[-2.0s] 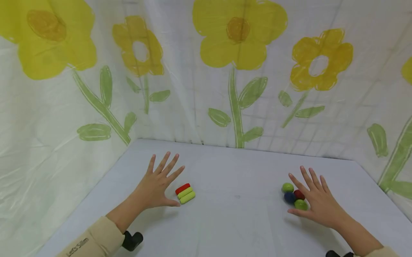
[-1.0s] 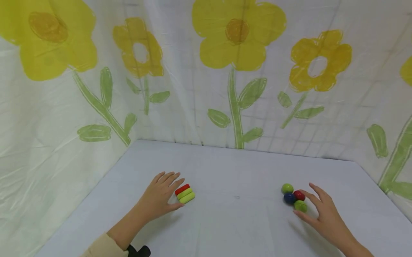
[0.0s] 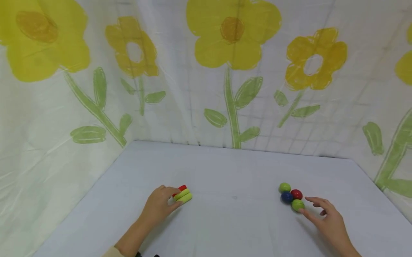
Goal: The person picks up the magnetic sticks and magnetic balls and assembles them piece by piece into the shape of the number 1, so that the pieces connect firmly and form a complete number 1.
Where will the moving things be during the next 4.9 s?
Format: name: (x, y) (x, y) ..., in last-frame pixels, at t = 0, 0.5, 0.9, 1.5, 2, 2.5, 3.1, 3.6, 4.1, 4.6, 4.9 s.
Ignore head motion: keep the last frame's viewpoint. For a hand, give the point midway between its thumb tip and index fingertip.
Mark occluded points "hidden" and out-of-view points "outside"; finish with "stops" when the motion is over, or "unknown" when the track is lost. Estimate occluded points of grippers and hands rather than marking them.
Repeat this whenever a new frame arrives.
yellow-green magnetic stick: (185, 198) (185, 198) (185, 198) (187, 199) (189, 201) (190, 202) (196, 206) (211, 211) (218, 209) (226, 208) (229, 207)
left hand: (178, 199) (179, 202) (179, 202) (181, 203) (185, 204) (186, 205) (192, 210) (208, 214) (215, 211) (223, 208) (225, 207)

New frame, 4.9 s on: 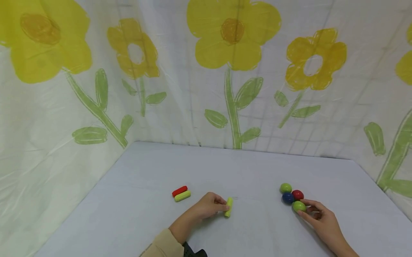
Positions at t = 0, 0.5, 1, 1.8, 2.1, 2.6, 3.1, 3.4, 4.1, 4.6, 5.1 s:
green magnetic ball: (299, 207) (298, 208) (289, 209) (274, 208) (271, 208) (264, 203) (263, 203) (254, 196) (242, 191) (238, 191) (236, 192)
right hand: (297, 206) (297, 207) (287, 208) (272, 208) (269, 208) (261, 202) (260, 201) (252, 195) (239, 189) (236, 189) (234, 191)

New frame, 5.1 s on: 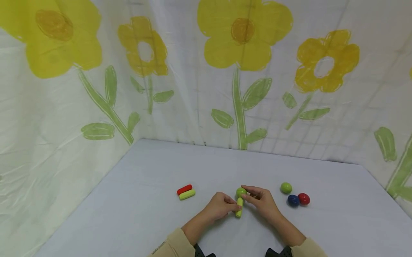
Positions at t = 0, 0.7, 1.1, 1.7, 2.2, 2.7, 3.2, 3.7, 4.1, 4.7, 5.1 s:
right hand: (240, 191) (237, 192) (238, 192) (238, 193) (238, 193) (238, 193) (241, 192) (252, 190) (261, 190) (281, 190) (301, 191)

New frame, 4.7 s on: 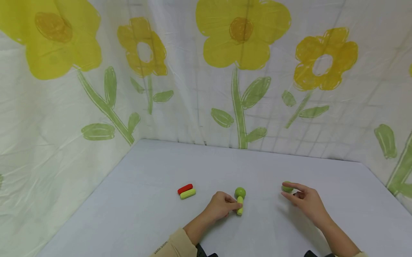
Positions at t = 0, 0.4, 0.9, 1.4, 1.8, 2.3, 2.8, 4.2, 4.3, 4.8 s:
red magnetic ball: (305, 196) (305, 196) (305, 196) (308, 196) (308, 196) (308, 195) (309, 194) (312, 213) (309, 213) (291, 217)
right hand: (281, 189) (301, 189) (309, 193) (307, 194) (307, 194) (305, 195) (305, 195) (310, 213) (306, 213) (289, 217)

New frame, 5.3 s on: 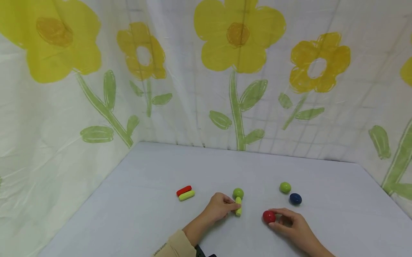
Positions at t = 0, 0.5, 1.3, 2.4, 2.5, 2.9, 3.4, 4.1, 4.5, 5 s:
yellow-green magnetic stick: (238, 206) (238, 206) (238, 205) (239, 204) (239, 204) (239, 204) (238, 201) (236, 194) stops
green magnetic ball: (238, 193) (238, 193) (238, 193) (238, 192) (238, 192) (238, 192) (237, 190) (236, 183) stops
red magnetic ball: (269, 217) (253, 219) (240, 221) (239, 218) (239, 219) (240, 218) (239, 215) (238, 206) stops
left hand: (236, 208) (236, 208) (237, 208) (237, 206) (238, 206) (237, 207) (237, 207) (231, 204) (227, 202) (215, 196)
right hand: (266, 218) (251, 219) (240, 222) (238, 220) (238, 220) (239, 219) (238, 217) (236, 208) stops

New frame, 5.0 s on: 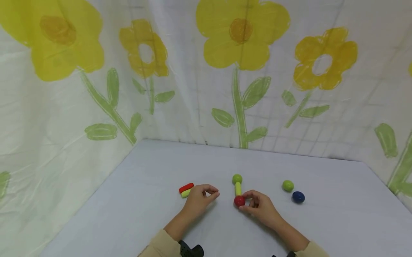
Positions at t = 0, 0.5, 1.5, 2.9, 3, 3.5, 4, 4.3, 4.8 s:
yellow-green magnetic stick: (187, 193) (187, 193) (189, 192) (190, 195) (191, 195) (195, 192) (210, 192) (218, 198) (227, 204)
left hand: (216, 193) (202, 190) (187, 194) (188, 196) (189, 196) (194, 192) (209, 190) (216, 196) (226, 202)
right hand: (238, 203) (239, 204) (239, 204) (238, 201) (238, 201) (238, 201) (238, 200) (237, 200) (235, 195)

